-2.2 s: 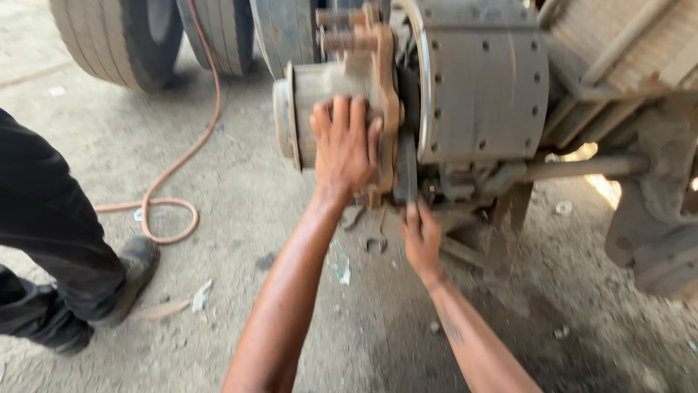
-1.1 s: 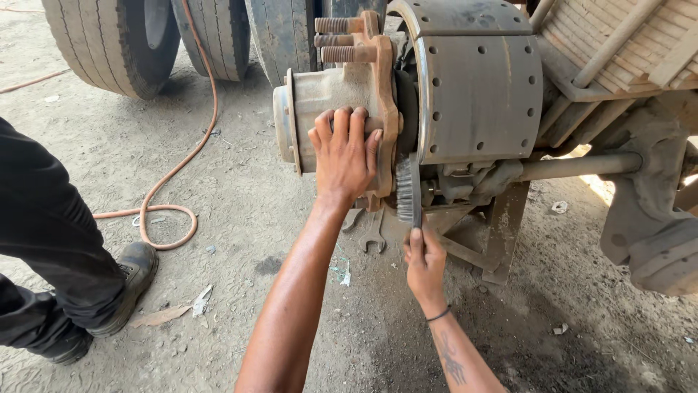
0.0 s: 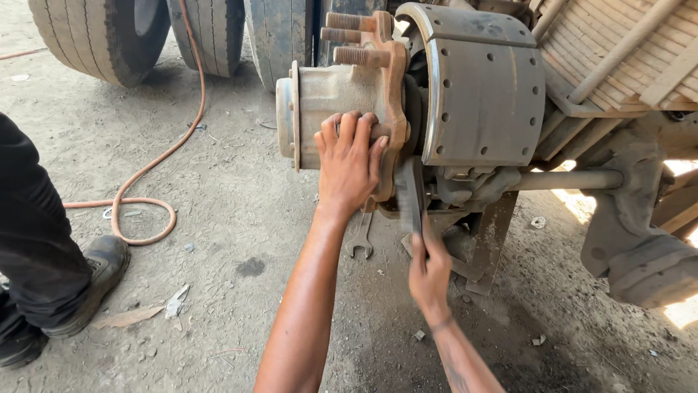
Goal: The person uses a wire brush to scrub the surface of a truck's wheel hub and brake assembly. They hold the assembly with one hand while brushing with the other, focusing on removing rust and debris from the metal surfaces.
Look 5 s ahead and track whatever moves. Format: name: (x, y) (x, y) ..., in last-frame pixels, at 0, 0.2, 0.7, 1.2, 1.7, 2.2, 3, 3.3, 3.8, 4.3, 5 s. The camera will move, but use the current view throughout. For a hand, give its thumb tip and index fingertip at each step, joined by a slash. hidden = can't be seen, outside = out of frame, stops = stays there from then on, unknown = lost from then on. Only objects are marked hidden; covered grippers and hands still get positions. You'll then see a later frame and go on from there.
wire brush: (412, 207) (415, 211) (414, 206) (411, 186) (421, 193) (417, 201) (413, 203) (423, 166) (406, 207) stops
left hand: (383, 141)/(372, 117) (381, 140)/(373, 114) (377, 143)/(376, 113) (376, 139)/(376, 112) (378, 140)/(381, 114) (381, 141)/(384, 116) (403, 150)/(396, 124) (401, 151)/(395, 126) (385, 153)/(384, 133) (382, 153)/(380, 134) (381, 155)/(377, 136)
right hand: (417, 232)/(425, 209) (420, 246)/(425, 223) (412, 231)/(417, 207) (414, 226)/(413, 208) (418, 218)/(411, 212) (419, 218)/(416, 204) (417, 218)/(413, 202) (421, 202)/(417, 179) (406, 233)/(409, 210) stops

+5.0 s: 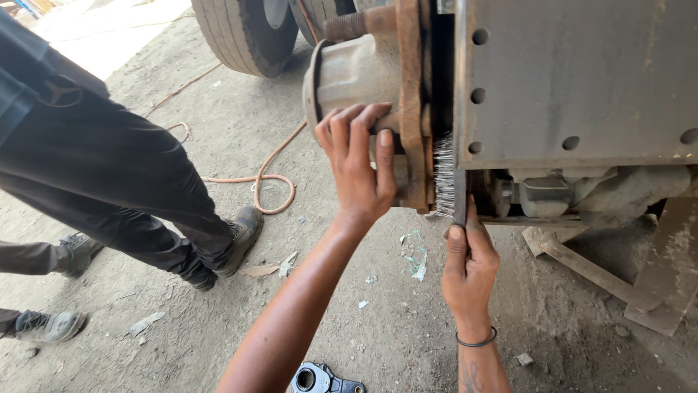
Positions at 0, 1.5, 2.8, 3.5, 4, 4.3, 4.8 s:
wire brush: (453, 192) (468, 186) (471, 189) stops
left hand: (386, 132)/(381, 107) (408, 129)/(403, 107) stops

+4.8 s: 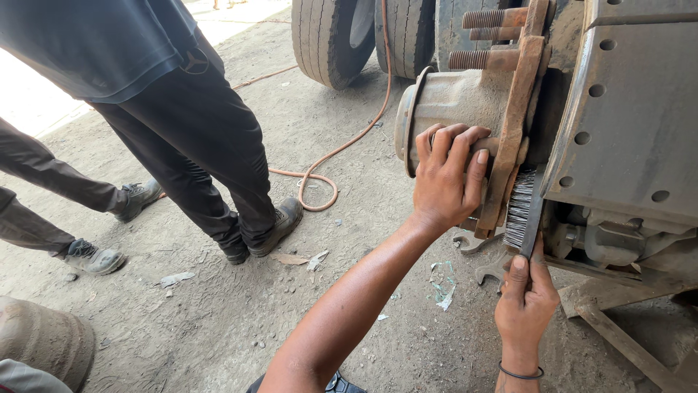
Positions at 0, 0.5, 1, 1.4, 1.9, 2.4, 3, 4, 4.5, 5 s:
wire brush: (528, 222) (527, 222) (528, 222) (525, 222) (524, 224) (522, 224) (517, 227) (522, 206) (509, 236) (501, 239)
left hand: (483, 153)/(483, 130) (483, 153)/(482, 129) (484, 153)/(484, 129) (482, 153)/(482, 129) (481, 155)/(480, 131) (479, 154)/(478, 131) (473, 154)/(473, 130) (469, 154)/(473, 130) (464, 154)/(467, 130) (464, 154)/(466, 131)
right hand: (517, 258)/(532, 233) (517, 257)/(531, 233) (516, 256)/(530, 232) (515, 256)/(528, 232) (515, 259)/(527, 235) (515, 259)/(529, 235) (509, 259)/(522, 235) (514, 245)/(528, 221) (508, 257)/(515, 233) (500, 261)/(505, 243)

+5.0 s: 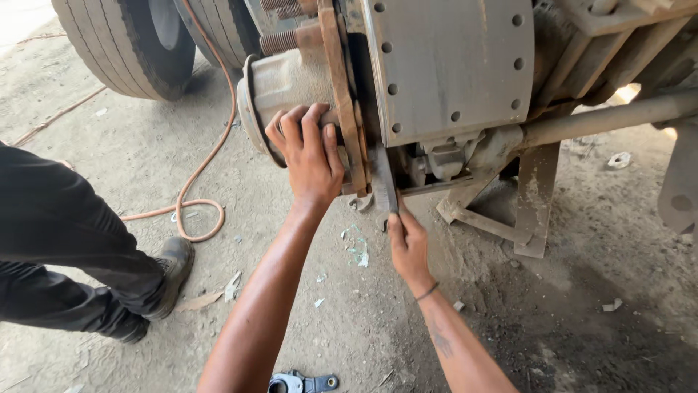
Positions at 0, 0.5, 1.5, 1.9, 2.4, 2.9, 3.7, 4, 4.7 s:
wire brush: (386, 188) (402, 140) (408, 147) (407, 152) (409, 131) (411, 143) (411, 158) (410, 183) (400, 160)
left hand: (330, 127)/(325, 107) (348, 127)/(341, 105) (358, 123)/(350, 100) (359, 123)/(350, 103) (357, 124)/(350, 100) (359, 124)/(352, 100) (359, 124)/(351, 102) (359, 125)/(352, 102) (347, 128)/(341, 107)
right hand: (391, 205)/(390, 189) (408, 182)/(404, 170) (411, 186)/(408, 165) (411, 187)/(409, 163) (412, 176)/(408, 159) (413, 181)/(410, 160) (413, 199)/(411, 175) (412, 200)/(410, 181) (406, 197)/(404, 175)

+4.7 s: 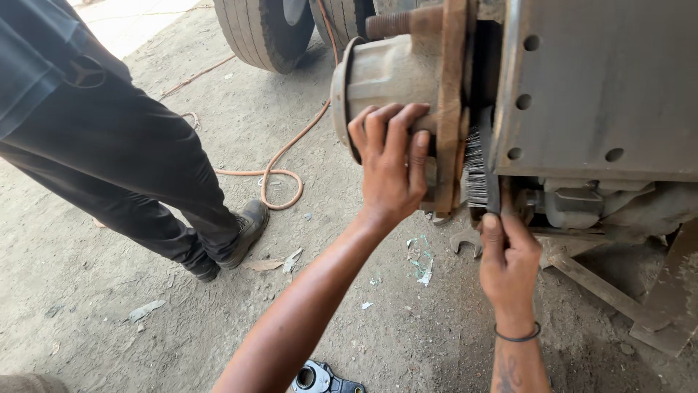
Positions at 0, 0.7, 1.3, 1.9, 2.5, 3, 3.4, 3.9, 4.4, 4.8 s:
wire brush: (485, 177) (482, 182) (486, 183) (487, 183) (486, 184) (489, 185) (492, 187) (495, 188) (478, 182) (479, 169)
left hand: (422, 132)/(420, 107) (419, 134)/(416, 108) (420, 136)/(418, 110) (424, 137)/(420, 110) (425, 137)/(420, 115) (425, 140)/(421, 114) (431, 141)/(426, 117) (441, 157)/(432, 120) (417, 140)/(415, 114) (415, 140)/(413, 115)
right hand: (483, 223)/(486, 195) (479, 224)/(485, 195) (481, 226)/(487, 196) (479, 223)/(478, 202) (480, 224)/(482, 197) (480, 227)/(484, 199) (489, 233)/(482, 249) (487, 227)/(483, 241) (482, 226)/(477, 210) (481, 218)/(472, 215)

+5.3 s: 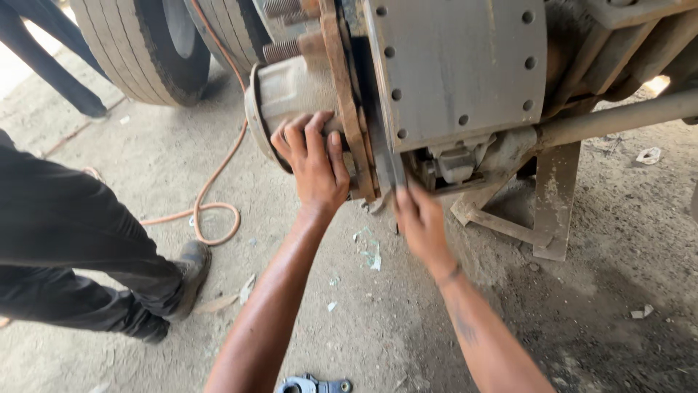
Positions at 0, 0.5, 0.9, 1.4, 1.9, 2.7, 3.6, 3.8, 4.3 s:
wire brush: (390, 162) (384, 147) (379, 131) (373, 123) (383, 109) (396, 197) (378, 222) stops
left hand: (332, 132)/(326, 111) (331, 131)/(322, 110) (328, 134)/(321, 113) (326, 137)/(317, 115) (334, 132)/(325, 112) (330, 139)/(321, 119) (330, 148)/(321, 129) stops
right hand: (400, 179)/(390, 165) (393, 167)/(383, 163) (391, 160)/(383, 156) (394, 167)/(390, 179) (396, 160)/(391, 164) (392, 230)/(391, 210) (372, 249)/(379, 225) stops

